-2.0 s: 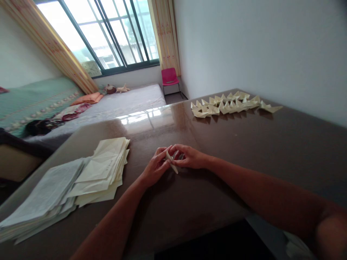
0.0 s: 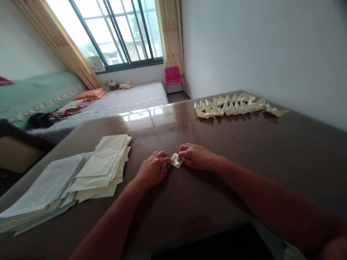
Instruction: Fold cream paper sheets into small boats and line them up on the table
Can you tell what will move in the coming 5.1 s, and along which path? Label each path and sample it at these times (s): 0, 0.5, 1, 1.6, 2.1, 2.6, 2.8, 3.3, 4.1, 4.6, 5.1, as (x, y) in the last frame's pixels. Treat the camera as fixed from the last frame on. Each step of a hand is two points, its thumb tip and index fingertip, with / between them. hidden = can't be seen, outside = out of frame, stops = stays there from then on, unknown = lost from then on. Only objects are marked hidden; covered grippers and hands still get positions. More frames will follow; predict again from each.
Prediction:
cream paper boat: (176, 160) (176, 160) (176, 159) (176, 161) (176, 159) (175, 160) (175, 161) (176, 161) (177, 160) (176, 161) (172, 153)
left hand: (168, 166)/(174, 164) (176, 164)/(174, 163) (175, 171)/(183, 166) (168, 166)/(178, 167) (171, 166)/(176, 167) (178, 165)/(175, 154) (178, 165)/(172, 161) (174, 161)/(172, 162) (173, 156)/(173, 157) (172, 158)/(174, 158) (163, 150)/(163, 151)
right hand: (185, 160)/(179, 162) (177, 163)/(180, 160) (183, 164)/(173, 159) (190, 163)/(175, 163) (183, 169)/(179, 167) (179, 163)/(175, 155) (177, 164)/(174, 155) (176, 158)/(179, 159) (176, 155)/(178, 156) (174, 157)/(178, 157) (178, 147)/(182, 148)

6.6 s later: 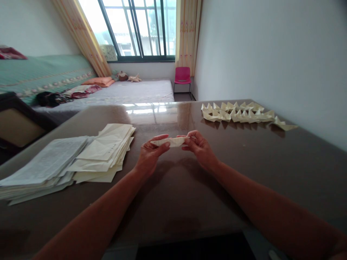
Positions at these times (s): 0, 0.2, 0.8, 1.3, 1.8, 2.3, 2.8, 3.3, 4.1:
cream paper boat: (170, 142) (174, 144) (180, 144) (183, 145) (185, 147) (176, 148) (176, 151) (187, 139) (298, 129)
left hand: (170, 145)/(168, 137) (174, 147)/(172, 138) (175, 149)/(174, 145) (176, 149)/(173, 152) (175, 150)/(173, 149) (168, 153)/(168, 146) (167, 151)/(167, 150) (162, 143)/(162, 135) (159, 144)/(160, 140)
right hand: (186, 139)/(189, 140) (179, 148)/(182, 141) (180, 149)/(185, 152) (180, 149)/(179, 149) (179, 149)/(180, 149) (186, 150)/(186, 147) (184, 150)/(182, 150) (192, 138)/(193, 137) (292, 130)/(290, 129)

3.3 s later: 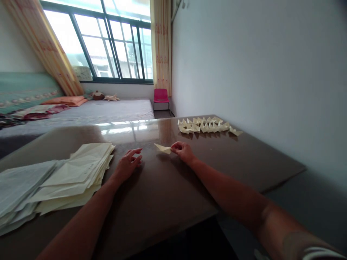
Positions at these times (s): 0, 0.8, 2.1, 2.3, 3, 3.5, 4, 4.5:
cream paper boat: (164, 149) (243, 133) (233, 133) stops
left hand: (143, 157)/(143, 150) (140, 159)/(141, 155) (138, 158)/(142, 156) (121, 155)/(125, 150) (98, 161)/(94, 165) (98, 164)/(94, 166) (103, 161)/(88, 165) (99, 158)/(88, 162)
right hand: (170, 149)/(171, 149) (240, 135)/(239, 134) (187, 147)/(185, 147) (160, 166)/(157, 167) (159, 170)/(155, 170) stops

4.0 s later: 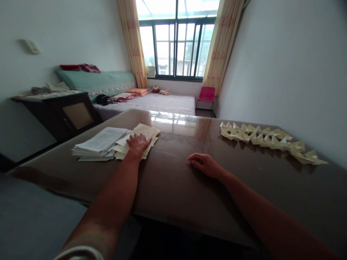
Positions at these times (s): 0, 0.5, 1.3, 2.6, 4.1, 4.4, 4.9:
cream paper sheet: hidden (141, 135) (142, 132) (151, 135) (174, 123) (194, 153) (194, 148)
left hand: (151, 138)/(142, 137) (149, 135)/(142, 135) (145, 131)/(144, 131) (145, 137)/(135, 129) (170, 134)/(171, 134) (183, 158)/(187, 161) (184, 151)/(184, 142)
right hand: (192, 162)/(188, 162) (192, 163)/(189, 162) (193, 163)/(189, 162) (193, 163)/(189, 162) (199, 151)/(201, 139) (207, 162)/(200, 152) (204, 153)/(208, 158)

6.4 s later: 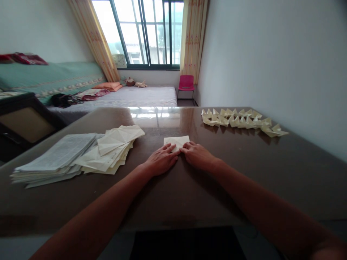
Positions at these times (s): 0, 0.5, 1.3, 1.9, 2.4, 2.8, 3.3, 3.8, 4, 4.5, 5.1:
cream paper sheet: (177, 143) (176, 143) (180, 154) (178, 149) stops
left hand: (177, 159)/(182, 152) (170, 153)/(173, 153) (171, 156)/(177, 157) (163, 158)/(171, 160) stops
right hand: (185, 154)/(182, 153) (183, 154)/(185, 150) (187, 163)/(180, 161) (183, 147)/(192, 150) (183, 146)/(188, 148) stops

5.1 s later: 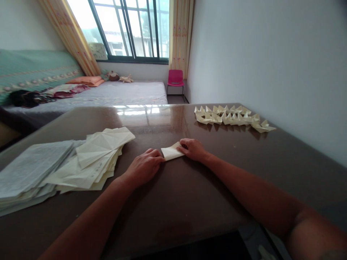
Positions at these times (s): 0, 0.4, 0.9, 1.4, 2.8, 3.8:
left hand: (160, 163)/(166, 163) (159, 164)/(167, 164) (173, 170)/(175, 154) (173, 173)/(174, 157) (174, 171)/(176, 157) (168, 167)/(174, 162)
right hand: (179, 148)/(184, 150) (179, 148)/(185, 150) (179, 149)/(185, 150) (179, 149)/(178, 144) (179, 147)/(178, 146) (181, 148)/(179, 147)

